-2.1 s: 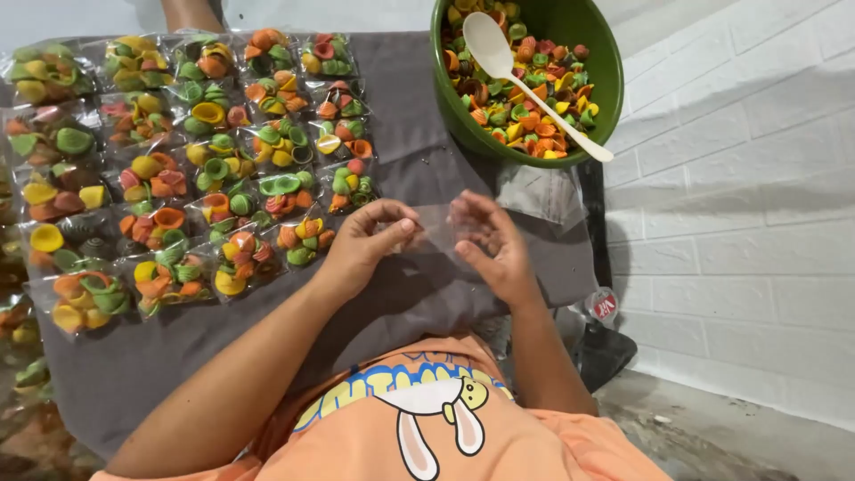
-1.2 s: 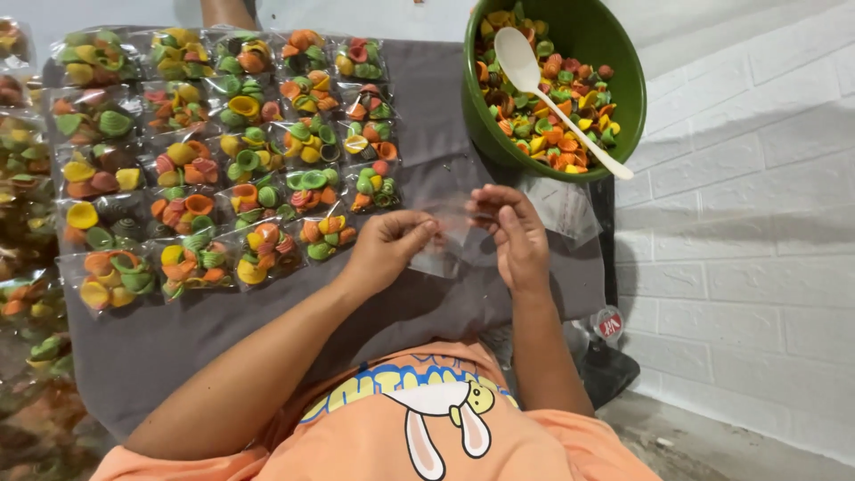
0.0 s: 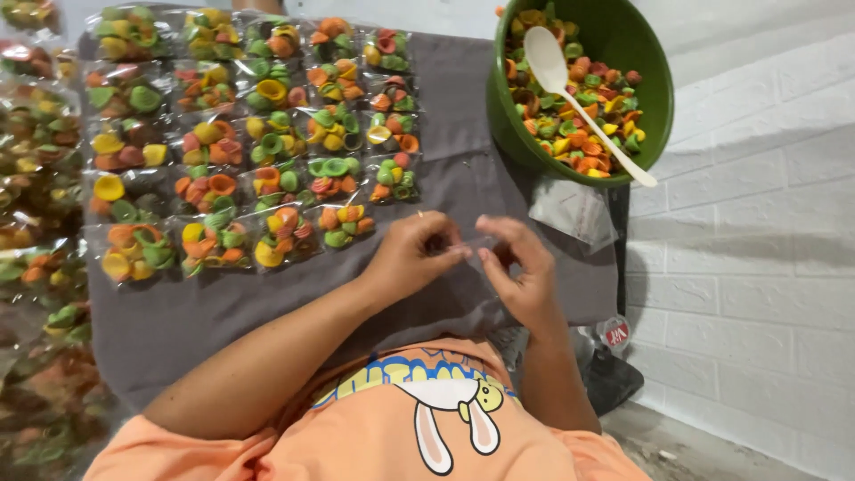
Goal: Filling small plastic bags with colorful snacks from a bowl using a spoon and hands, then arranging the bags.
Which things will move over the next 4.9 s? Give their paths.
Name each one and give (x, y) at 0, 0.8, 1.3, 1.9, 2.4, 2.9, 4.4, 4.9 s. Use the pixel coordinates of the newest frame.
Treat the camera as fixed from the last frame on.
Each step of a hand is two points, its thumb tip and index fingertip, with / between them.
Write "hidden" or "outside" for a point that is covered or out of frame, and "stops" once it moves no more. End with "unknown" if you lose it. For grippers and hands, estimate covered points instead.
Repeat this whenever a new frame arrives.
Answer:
small clear plastic bag: (468, 251) (467, 247) (464, 253) (471, 233) (471, 232) (457, 230) (438, 211) (435, 208)
white plastic spoon: (572, 100) (572, 100) (572, 100) (572, 100) (572, 100) (572, 100) (576, 83) (616, 106)
left hand: (464, 256)/(456, 248) (455, 243)/(452, 206) (456, 252)/(462, 205) (452, 252)/(453, 239) (451, 242)/(450, 235) (439, 221)/(465, 212) (423, 208)/(446, 216) (417, 205)/(444, 219)
right hand: (483, 247)/(481, 222) (537, 219)/(524, 206) (471, 243)/(475, 222) (481, 239)/(483, 241) (469, 253)/(470, 226) (463, 261)/(453, 238) (595, 95)/(589, 86) (639, 122)/(640, 111)

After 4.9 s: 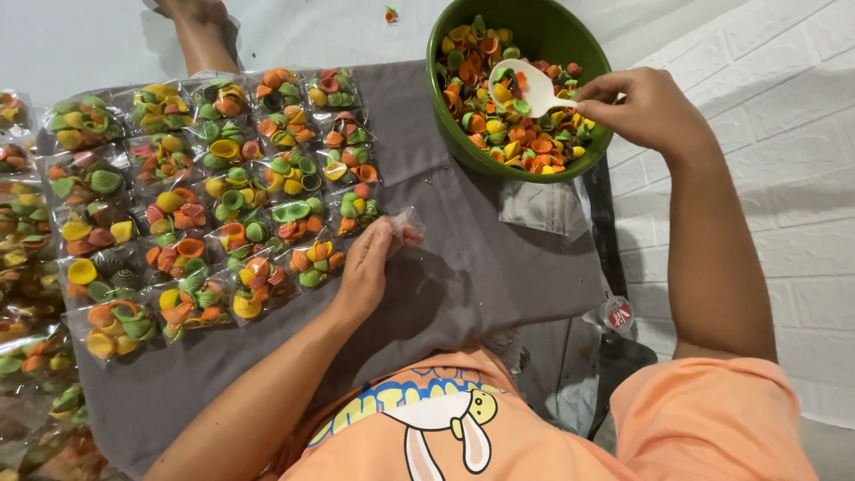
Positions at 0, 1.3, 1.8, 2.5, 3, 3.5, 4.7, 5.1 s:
small clear plastic bag: (402, 227) (423, 269) (426, 274) (422, 264) (418, 236) (404, 221) (401, 231) (405, 231)
white plastic spoon: (557, 102) (492, 194) (488, 199) (491, 182) (569, 108) (581, 92) (535, 116) (544, 118)
left hand: (384, 228)/(413, 236) (401, 231)/(443, 243) (403, 233)/(447, 264) (397, 229)/(445, 247) (425, 274)/(438, 223) (410, 251)/(414, 203) (399, 231)/(417, 218) (404, 236)/(418, 217)
right hand: (584, 112)/(584, 101) (513, 192)/(508, 189) (513, 192)/(510, 189) (518, 172)/(522, 172) (604, 100)/(607, 100) (608, 89)/(607, 88) (560, 119)/(558, 109) (569, 122)/(569, 111)

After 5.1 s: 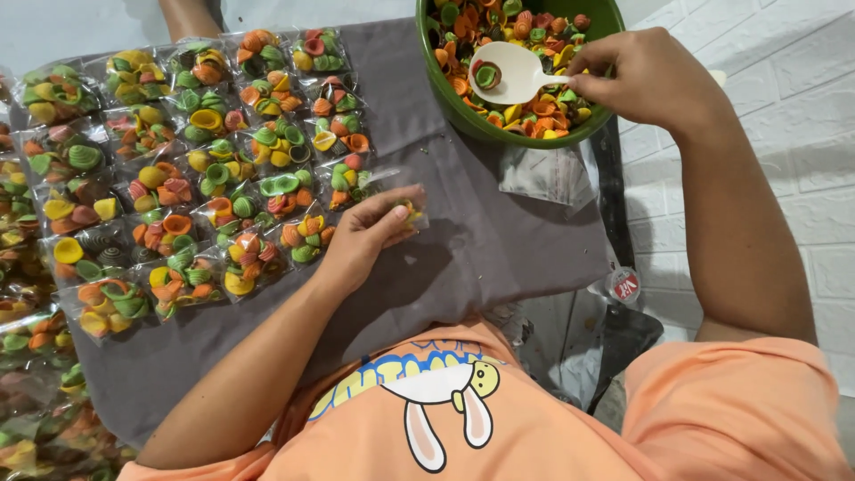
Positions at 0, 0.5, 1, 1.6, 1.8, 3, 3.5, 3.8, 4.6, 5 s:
small clear plastic bag: (403, 207) (407, 210) (409, 216) (405, 220) (409, 218) (409, 213) (412, 214) (413, 218) (398, 194) outside
white plastic spoon: (553, 80) (557, 82) (533, 132) (560, 85) (583, 56) (556, 64) (541, 116) (498, 152) (571, 69) outside
left hand: (402, 213)/(416, 192) (416, 236)/(415, 188) (421, 247)/(422, 199) (399, 217)/(411, 204) (401, 219)/(417, 191) (408, 235)/(419, 191) (414, 248)/(421, 189) (423, 247)/(420, 189) (405, 199)/(414, 176) (432, 4)/outside
right hand: (581, 85)/(580, 73) (584, 87)/(581, 81) (566, 140)/(558, 125) (590, 92)/(590, 84) (606, 63)/(610, 61) (579, 72)/(577, 62) (568, 125)/(560, 114) (520, 152)/(520, 153) (593, 82)/(592, 67) outside

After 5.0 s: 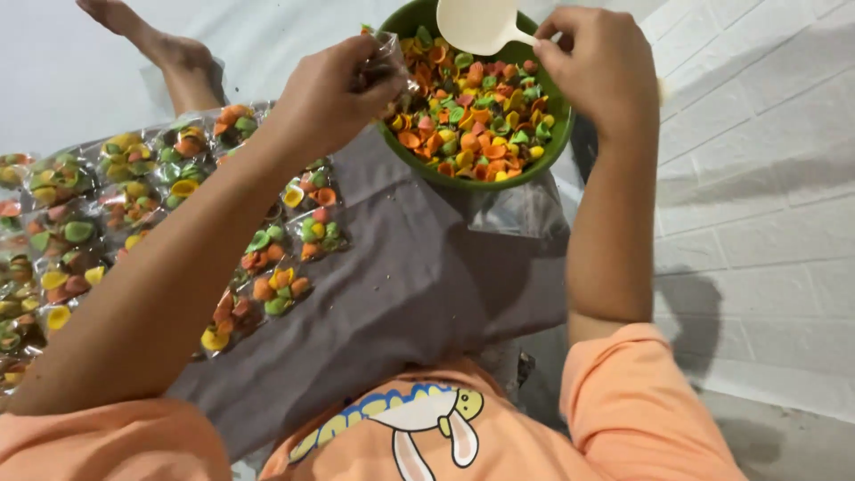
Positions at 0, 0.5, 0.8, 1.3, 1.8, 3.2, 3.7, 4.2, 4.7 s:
small clear plastic bag: (385, 67) (417, 84) (425, 100) (420, 110) (415, 102) (382, 88) (348, 128) (351, 140) (353, 148)
white plastic spoon: (528, 39) (564, 47) (575, 44) (561, 61) (560, 67) (506, 84) (475, 106) (482, 102) (466, 108)
left hand: (394, 85)/(380, 74) (413, 99)/(411, 75) (408, 101)/(401, 89) (408, 110)/(408, 107) (425, 85)/(412, 105) (387, 91)/(395, 68) (363, 163)/(361, 112) (364, 163)/(365, 135) (365, 177)/(367, 142)
right hand: (546, 48)/(543, 41) (579, 59)/(577, 50) (595, 59)/(590, 42) (578, 74)/(575, 59) (577, 78)/(575, 64) (525, 88)/(526, 83) (491, 108)/(492, 103) (499, 106)/(502, 102) (483, 110)/(485, 106)

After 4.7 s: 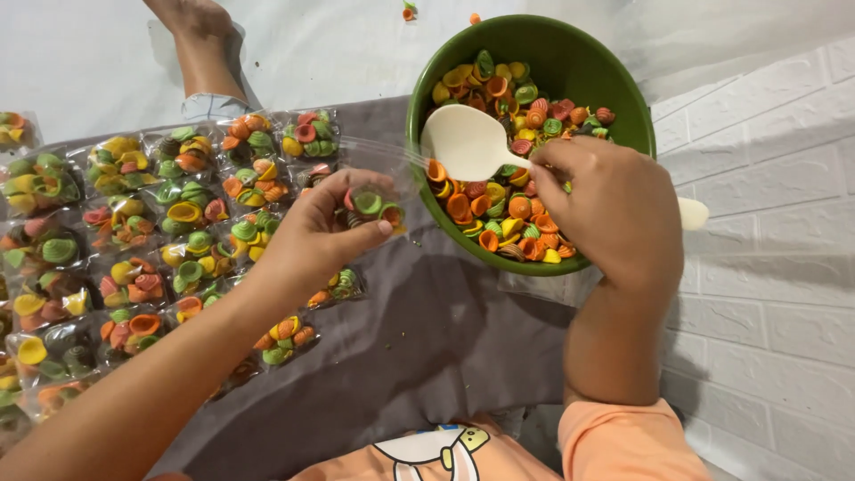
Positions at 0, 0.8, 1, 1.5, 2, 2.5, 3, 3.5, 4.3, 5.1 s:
small clear plastic bag: (374, 195) (382, 214) (385, 217) (382, 217) (382, 218) (382, 220) (384, 222) (386, 235) (376, 237) (384, 242)
white plastic spoon: (521, 162) (570, 162) (610, 140) (545, 198) (575, 161) (537, 165) (550, 147) (544, 140) (550, 139) (517, 190)
left hand: (385, 233)/(392, 188) (394, 244)/(400, 194) (394, 252)/(401, 198) (389, 251)/(394, 198) (388, 253)/(395, 198) (389, 256)/(396, 202) (392, 257)/(399, 204) (391, 271)/(399, 214) (385, 271)/(390, 218) (394, 282)/(394, 219)
right hand: (543, 170)/(545, 162) (600, 176)/(594, 158) (637, 153)/(642, 139) (575, 212)/(567, 194) (598, 173)/(600, 163) (558, 173)/(557, 162) (573, 158)/(574, 150) (574, 156)/(574, 162) (577, 148)/(570, 136) (553, 195)/(546, 181)

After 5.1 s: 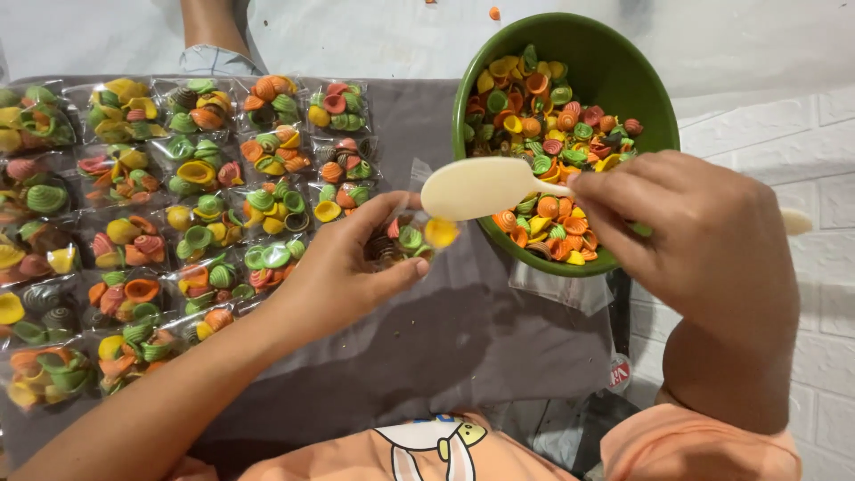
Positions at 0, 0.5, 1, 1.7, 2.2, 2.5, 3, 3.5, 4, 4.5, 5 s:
small clear plastic bag: (413, 227) (392, 227) (372, 264) (380, 284) (380, 289) (381, 301) (395, 299) (385, 302) (361, 278) (393, 265) (373, 273)
white plastic spoon: (552, 190) (636, 152) (584, 168) stops
left hand: (419, 268)/(425, 206) (393, 245)/(403, 220) (354, 263)/(388, 252) (389, 324)/(378, 277) (391, 334)/(374, 282) (366, 298)/(364, 290) (365, 302)/(365, 279) (363, 305)/(362, 256) (364, 290)/(352, 249) (359, 324)/(348, 274) (363, 302)/(313, 227)
right hand: (592, 198)/(588, 184) (659, 173)/(661, 147) (510, 239)/(516, 213) (405, 266)/(419, 261) (408, 271)/(413, 265) (404, 281)/(407, 270) (416, 267)/(428, 263) (414, 282)/(404, 307) (370, 314)/(356, 297) (400, 274)/(414, 243) (386, 302)/(407, 237)

